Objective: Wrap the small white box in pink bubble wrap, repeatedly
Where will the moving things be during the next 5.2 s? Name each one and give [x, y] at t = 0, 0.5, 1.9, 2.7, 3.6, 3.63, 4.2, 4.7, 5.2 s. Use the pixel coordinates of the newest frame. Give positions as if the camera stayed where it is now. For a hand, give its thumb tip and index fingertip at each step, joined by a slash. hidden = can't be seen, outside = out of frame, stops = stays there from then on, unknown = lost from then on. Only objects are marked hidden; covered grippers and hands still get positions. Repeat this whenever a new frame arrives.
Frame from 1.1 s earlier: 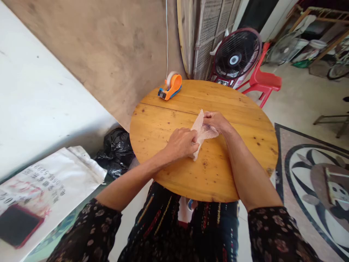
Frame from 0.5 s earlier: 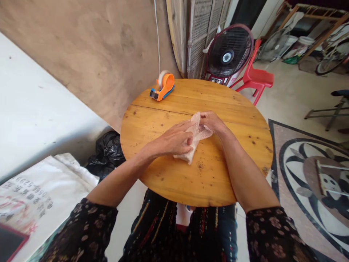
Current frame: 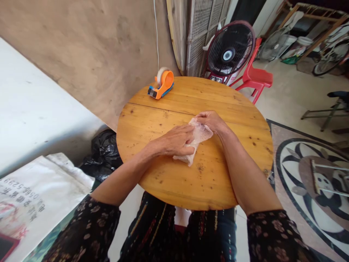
left hand: [191, 147]/[186, 145] [193, 148]/[192, 146] [194, 148]/[187, 147] [193, 149]/[187, 146] [192, 149]/[192, 142] [192, 149]/[191, 143] [192, 149]/[190, 149] stops
right hand: [195, 121]/[197, 121] [196, 120]/[195, 118] [195, 119]/[201, 123] [195, 131]/[190, 129] [194, 132]/[192, 129] [194, 132]/[192, 129] [197, 127]/[196, 121] [196, 127]/[198, 124] [197, 126]/[196, 126]

